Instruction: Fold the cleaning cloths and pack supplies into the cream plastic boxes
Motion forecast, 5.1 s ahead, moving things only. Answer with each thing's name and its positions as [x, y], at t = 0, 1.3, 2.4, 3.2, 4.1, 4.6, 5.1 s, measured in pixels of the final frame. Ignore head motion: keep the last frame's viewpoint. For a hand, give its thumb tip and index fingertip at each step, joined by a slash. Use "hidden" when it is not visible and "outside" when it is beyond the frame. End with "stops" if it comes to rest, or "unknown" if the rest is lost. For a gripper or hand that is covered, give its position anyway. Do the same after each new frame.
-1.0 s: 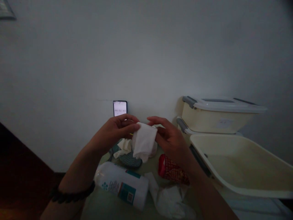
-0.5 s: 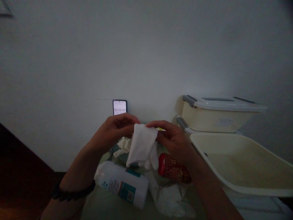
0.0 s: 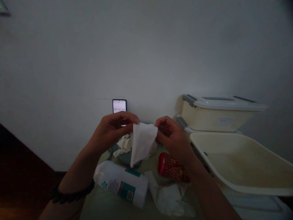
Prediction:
white folded cloth glove: [143, 141] [147, 141] [147, 126] [224, 141] [222, 164] [216, 165] [217, 167]
left hand: [137, 127]/[138, 125] [147, 133]/[146, 130] [153, 143]/[152, 142] [216, 157]/[209, 160] [213, 151]/[214, 154] [215, 154]/[217, 157] [217, 156]/[220, 158]
right hand: [150, 134]/[156, 129] [144, 144]/[143, 140] [149, 127]/[147, 124] [226, 137]/[220, 138] [219, 158]/[209, 156] [210, 158]/[208, 158] [214, 161]/[212, 160]

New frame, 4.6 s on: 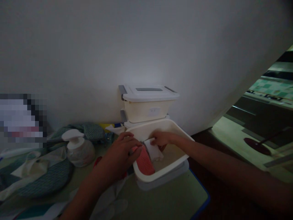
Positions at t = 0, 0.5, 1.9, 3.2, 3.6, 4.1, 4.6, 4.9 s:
white folded cloth glove: [154, 150] [154, 150] [107, 159] [103, 168] [59, 186] [38, 183] [52, 171] [54, 170]
clear pump soap bottle: [80, 151] [80, 151] [80, 151] [80, 151] [80, 151] [80, 151] [76, 155] [74, 158]
left hand: [141, 149]/[144, 149] [142, 150]/[146, 150] [91, 151]/[102, 142] [91, 157]/[98, 154] [32, 182]/[41, 181] [25, 175]/[30, 177] [34, 170]/[49, 157] [30, 169]/[43, 159]
right hand: [149, 146]/[149, 145] [152, 147]/[152, 146] [98, 150]/[108, 147] [93, 162]/[97, 156] [67, 174]/[70, 168] [71, 141]/[76, 140] [66, 143]/[68, 136] [64, 146]/[72, 139]

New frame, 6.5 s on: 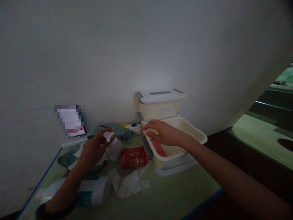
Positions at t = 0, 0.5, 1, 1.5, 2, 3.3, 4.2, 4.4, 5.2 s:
clear pump soap bottle: [114, 148] [113, 143] [113, 140] [112, 138] [108, 148] [108, 143] stops
white bottle with teal label: [81, 191] [81, 191] [81, 191] [81, 191] [81, 191] [73, 168] [147, 124] [162, 121] [167, 136]
left hand: [114, 137]/[111, 132] [100, 121]/[94, 115] [99, 122]/[93, 116] [99, 122]/[94, 115] [110, 139]/[113, 130] [55, 158]/[61, 137] [134, 121]/[135, 111] [154, 130]/[150, 117] [150, 131]/[151, 126]
right hand: [146, 133]/[143, 132] [130, 140]/[125, 131] [113, 150]/[113, 128] [109, 153]/[110, 130] [117, 150]/[118, 142] [94, 185]/[95, 155] [157, 142]/[150, 114] [172, 134]/[164, 116] [177, 146]/[164, 134]

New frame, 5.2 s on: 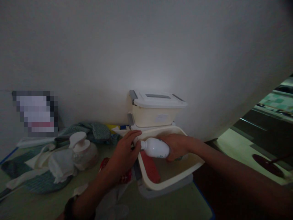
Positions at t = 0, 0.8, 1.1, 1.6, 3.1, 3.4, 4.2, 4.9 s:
clear pump soap bottle: [84, 153] [84, 153] [84, 153] [84, 153] [84, 153] [84, 153] [75, 148] [55, 140]
white bottle with teal label: [159, 149] [168, 140] [128, 164] [126, 167] hidden [164, 170] stops
open cream plastic box: [165, 161] [157, 173] [122, 200] [119, 196] [171, 165] stops
left hand: [140, 141]/[142, 134] [115, 140]/[126, 137] [67, 155]/[89, 146] [78, 153]/[96, 147] [95, 143]/[100, 134] [74, 145]/[83, 129] [62, 135]/[70, 124] [3, 120]/[17, 102]
right hand: [168, 162]/[156, 144] [170, 165]/[162, 138] [133, 202]/[123, 149] [133, 193]/[125, 159] [137, 149]/[136, 146] [100, 156]/[102, 149] unknown

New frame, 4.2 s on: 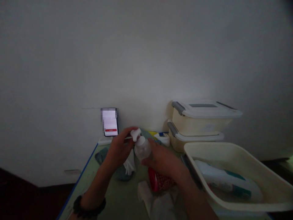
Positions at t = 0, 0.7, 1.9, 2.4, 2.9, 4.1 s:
clear pump soap bottle: [143, 149] [143, 142] [148, 151] [149, 152] [157, 150] [157, 150]
left hand: [137, 138]/[138, 130] [123, 128]/[121, 117] [150, 147]/[144, 127] [148, 148]/[149, 133] [199, 155]/[199, 145] [171, 144]/[169, 134]

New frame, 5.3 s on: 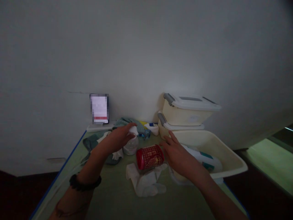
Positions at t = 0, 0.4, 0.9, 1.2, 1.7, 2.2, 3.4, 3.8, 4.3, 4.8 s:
clear pump soap bottle: [131, 144] [132, 142] [132, 140] [129, 139] [130, 128] [117, 122] [123, 130] [130, 134] [197, 126] [201, 135]
left hand: [134, 135]/[137, 126] [135, 135]/[136, 125] [131, 139]/[134, 133] [130, 143]/[134, 138] [123, 147]/[132, 124] [106, 107]/[113, 109] [119, 126]/[118, 112] [126, 129]/[126, 112] [167, 138]/[161, 130] unknown
right hand: [166, 150]/[158, 149] [146, 150]/[143, 143] [134, 138]/[133, 133] [128, 133]/[130, 128] [144, 116]/[144, 112] [136, 131]/[134, 127] [139, 138]/[130, 123] [135, 148]/[136, 117] [195, 138]/[199, 118] [198, 145]/[201, 128]

